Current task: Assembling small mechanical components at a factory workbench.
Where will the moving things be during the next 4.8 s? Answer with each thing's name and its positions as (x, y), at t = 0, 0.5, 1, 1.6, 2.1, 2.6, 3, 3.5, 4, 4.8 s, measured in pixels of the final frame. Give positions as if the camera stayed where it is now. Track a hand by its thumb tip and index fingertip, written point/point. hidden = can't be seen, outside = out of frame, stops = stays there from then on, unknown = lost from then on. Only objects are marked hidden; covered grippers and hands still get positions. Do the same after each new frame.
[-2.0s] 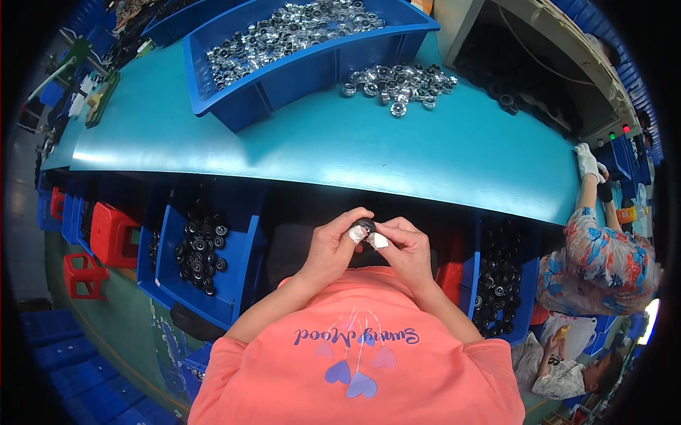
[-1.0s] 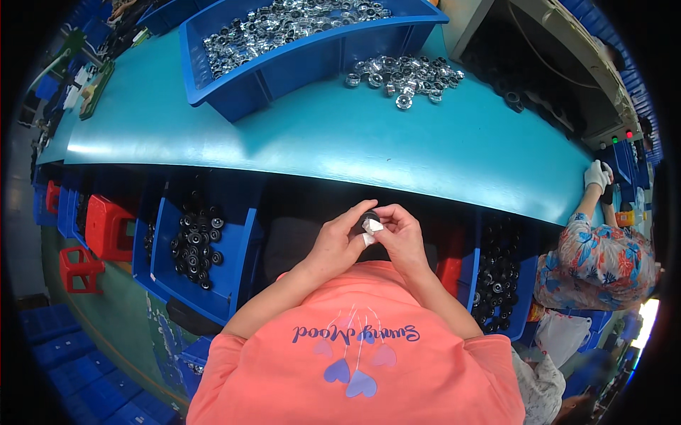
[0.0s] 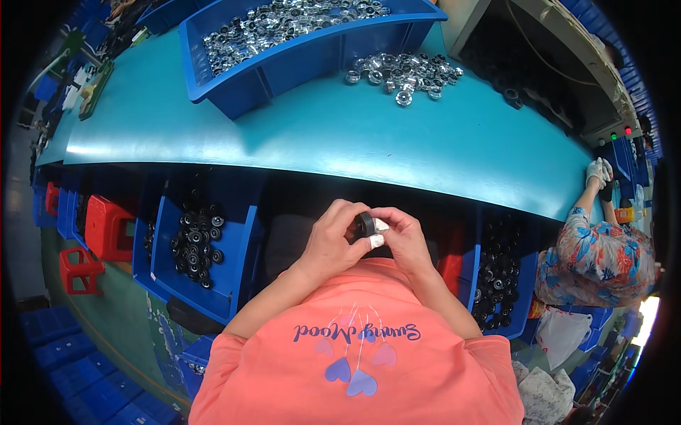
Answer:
left hand: (372, 239)/(367, 212) (365, 237)/(362, 213) (354, 223)/(364, 216) (350, 217)/(359, 212) (356, 220)/(364, 209) (372, 238)/(374, 206) (347, 217)/(371, 210) (348, 210)/(372, 218) (354, 215)/(371, 212) (357, 224)/(364, 211)
right hand: (376, 222)/(367, 214) (370, 231)/(363, 219) (360, 233)/(360, 222) (360, 234)/(359, 226) (367, 233)/(374, 209) (381, 224)/(383, 203) (368, 240)/(375, 209) (371, 235)/(376, 208) (374, 233)/(377, 210) (373, 228)/(368, 212)

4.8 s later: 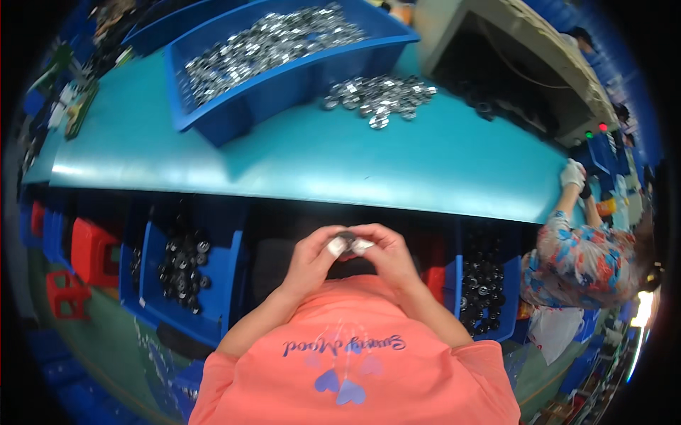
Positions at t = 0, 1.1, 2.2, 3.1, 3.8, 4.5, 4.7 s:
black rubber tire: (483, 107) (431, 134) (353, 228) (346, 233) (354, 236) stops
chrome wheel hub: (409, 113) (409, 113) (414, 129) (376, 237) (380, 234) (364, 239) (360, 238)
left hand: (339, 245)/(345, 232) (331, 259)/(336, 244) (345, 235)/(351, 204) (358, 246)/(346, 219) (337, 234)/(362, 221) (349, 238)/(362, 219) (351, 235)/(361, 216)
right hand: (354, 248)/(348, 233) (432, 150)/(440, 126) (411, 137)/(413, 120) (373, 250)/(375, 229) (375, 250)/(381, 226) (370, 249)/(368, 234) (368, 245)/(365, 233)

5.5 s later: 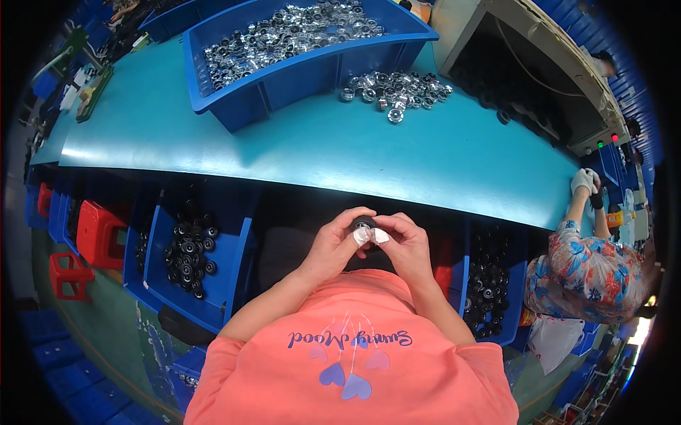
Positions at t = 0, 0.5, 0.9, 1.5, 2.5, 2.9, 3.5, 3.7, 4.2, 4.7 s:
left hand: (365, 228)/(371, 215) (362, 233)/(366, 208) (360, 232)/(367, 212) (361, 232)/(365, 214) (365, 245)/(364, 218) (359, 243)/(355, 218) (362, 244)/(361, 220) (358, 231)/(362, 223) stops
right hand: (374, 235)/(372, 221) (372, 230)/(369, 215) (370, 232)/(370, 219) (372, 233)/(367, 219) (374, 225)/(364, 217) (364, 241)/(362, 222) (368, 237)/(364, 224) (367, 238)/(366, 224) (360, 245)/(367, 219) (367, 239)/(369, 210)

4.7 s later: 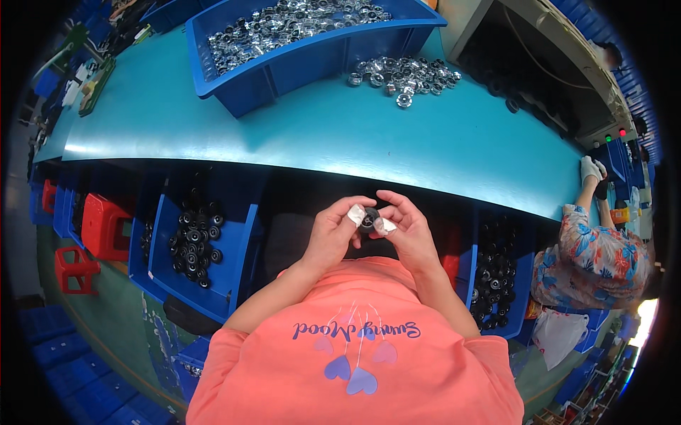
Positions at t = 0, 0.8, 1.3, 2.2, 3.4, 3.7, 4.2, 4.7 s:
black rubber tire: hidden hidden hidden hidden (461, 132) (386, 208) (368, 214) (364, 212)
left hand: (362, 213)/(370, 207) (346, 207)/(375, 211) (352, 208)/(378, 216) (363, 224)/(370, 200) (351, 219)/(366, 198) (367, 195)/(398, 191) (346, 201)/(378, 191) (374, 231)/(368, 192)
right hand: (376, 224)/(377, 196) (373, 229)/(380, 200) (374, 233)/(374, 208) (375, 230)/(375, 203) (457, 146)/(462, 127) (386, 225)/(394, 188) (401, 119)/(403, 95) (409, 164)/(415, 143)

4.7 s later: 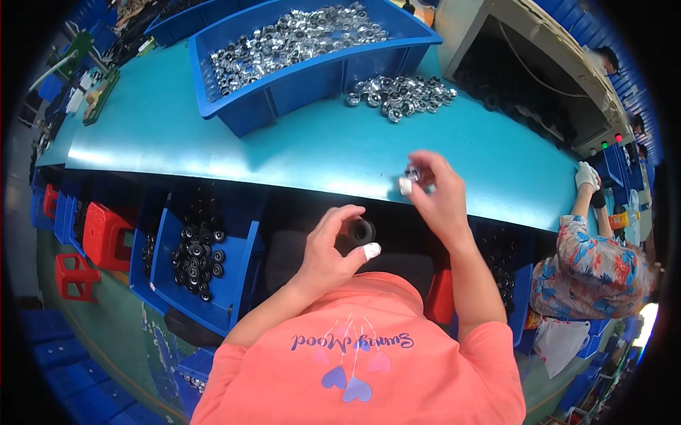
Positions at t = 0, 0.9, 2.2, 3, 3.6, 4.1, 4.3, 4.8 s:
black rubber tire: (361, 231) (371, 231) (373, 233) (370, 235) (366, 250) (364, 260) (354, 241) (378, 243)
chrome wheel hub: (412, 175) (393, 240) (377, 236) (370, 257) hidden hidden hidden (392, 254)
left hand: (371, 249)/(364, 211) (354, 229)/(377, 218) (364, 234)/(376, 218) (362, 236)/(374, 221) (376, 260)/(386, 267) (354, 245)/(365, 252) (346, 230)/(361, 237) (367, 235)/(385, 235)
right hand: (405, 183)/(411, 162) (390, 249)/(397, 232) (381, 247)/(385, 229) (384, 248)/(387, 240) (378, 281)/(377, 272) (362, 282)/(362, 273) (370, 264)/(370, 257) (389, 262)/(396, 247)

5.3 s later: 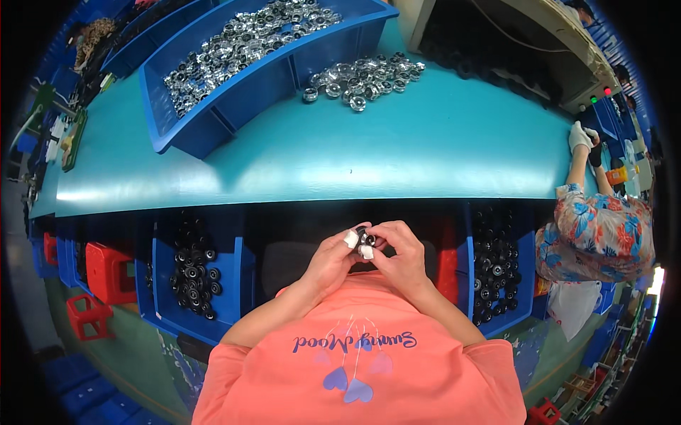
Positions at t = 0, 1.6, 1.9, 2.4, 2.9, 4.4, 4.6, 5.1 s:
chrome wheel hub: (368, 240) (350, 234) (350, 236) (356, 226) (362, 233) (360, 235) (358, 241) (363, 237)
left hand: (352, 233)/(367, 227) (352, 236)/(355, 221) (351, 237)/(353, 222) (353, 234)/(356, 214) (364, 247)/(362, 214) (358, 246)/(359, 226) (352, 241)/(354, 228) (358, 252)/(360, 225)
right hand: (369, 248)/(371, 232) (364, 241)/(360, 225) (361, 245)/(358, 227) (368, 235)/(363, 219) (364, 239)/(362, 225) (371, 231)/(365, 227) (364, 239)/(361, 231) (365, 241)/(361, 229)

